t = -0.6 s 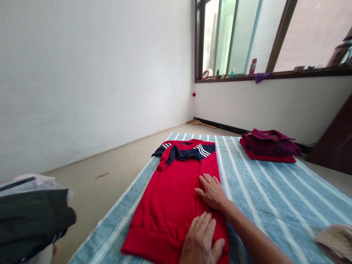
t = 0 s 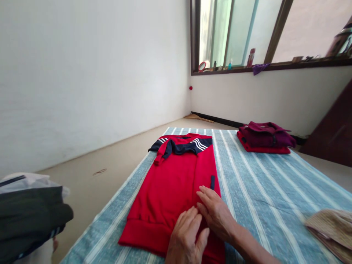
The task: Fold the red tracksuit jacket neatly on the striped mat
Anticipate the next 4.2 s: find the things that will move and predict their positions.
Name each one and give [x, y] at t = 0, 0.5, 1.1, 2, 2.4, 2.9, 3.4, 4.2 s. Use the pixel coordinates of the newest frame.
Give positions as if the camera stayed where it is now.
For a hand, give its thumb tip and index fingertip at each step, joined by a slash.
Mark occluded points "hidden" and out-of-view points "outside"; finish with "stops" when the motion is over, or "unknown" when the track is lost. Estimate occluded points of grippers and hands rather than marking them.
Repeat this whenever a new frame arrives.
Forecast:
left hand: [203, 228]/[205, 215] [193, 239]/[195, 225] stops
right hand: [199, 205]/[195, 194] [192, 217]/[193, 200] [195, 216]/[194, 202] [190, 259]/[194, 224] [191, 261]/[194, 224] [193, 257]/[194, 224] [199, 245]/[195, 224] [192, 257]/[195, 223]

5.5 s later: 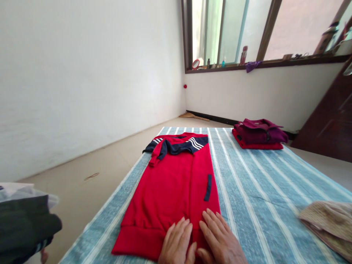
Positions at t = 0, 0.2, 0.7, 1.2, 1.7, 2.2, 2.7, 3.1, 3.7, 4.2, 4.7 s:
left hand: [191, 243]/[194, 227] [190, 243]/[193, 227] [190, 244]/[192, 227] [191, 247]/[192, 228] [179, 233]/[177, 219] [179, 235]/[178, 221] unknown
right hand: [200, 246]/[199, 224] [201, 246]/[199, 224] [202, 246]/[200, 226] [202, 246]/[199, 228] [200, 247]/[199, 227] [199, 246]/[198, 225] [203, 209]/[201, 194] [200, 163]/[200, 157] [200, 154]/[204, 148] [198, 153]/[202, 146] [196, 156]/[201, 149]

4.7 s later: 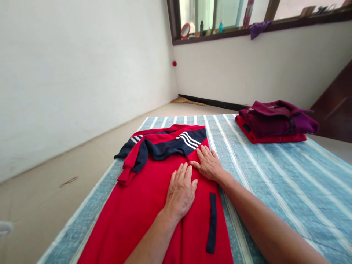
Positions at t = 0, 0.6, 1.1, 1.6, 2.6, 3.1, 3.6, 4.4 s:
left hand: [194, 180]/[191, 167] [193, 181]/[191, 168] [194, 183]/[191, 168] [182, 197]/[192, 181] [183, 198]/[188, 184] [182, 186]/[187, 177] [183, 181]/[185, 171] [183, 185]/[183, 174]

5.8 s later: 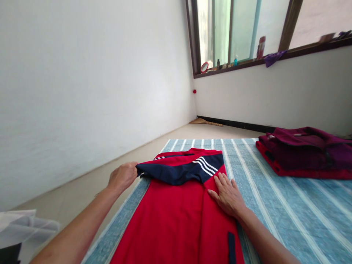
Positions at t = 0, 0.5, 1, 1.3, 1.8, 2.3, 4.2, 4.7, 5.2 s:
red and navy tracksuit jacket: [184, 211] [185, 212] [184, 213] [185, 214] [184, 211] [183, 209] [181, 201] stops
left hand: [135, 170]/[138, 170] [131, 170]/[133, 171] [134, 176]/[135, 177] [137, 173]/[135, 173] [137, 162]/[135, 159] [138, 146]/[138, 142] [133, 138]/[131, 131] unknown

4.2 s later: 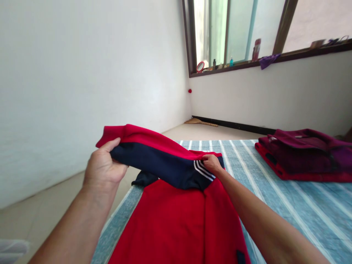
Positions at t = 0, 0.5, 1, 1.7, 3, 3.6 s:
right hand: [206, 162]/[199, 162] [201, 164]/[199, 165] [200, 165]/[199, 166] [200, 160]/[199, 158] [197, 160]/[199, 163] [200, 158]/[200, 160]

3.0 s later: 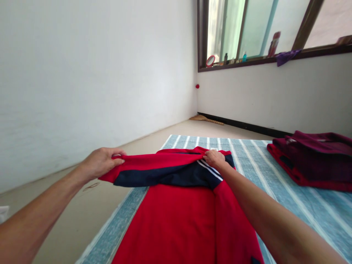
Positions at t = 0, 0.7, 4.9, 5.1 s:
left hand: [127, 159]/[126, 158] [124, 143]/[124, 139] [226, 190]/[216, 174] [226, 190]/[216, 174]
right hand: [205, 156]/[206, 159] [209, 155]/[207, 156] [218, 161]/[222, 155] [220, 165]/[220, 159]

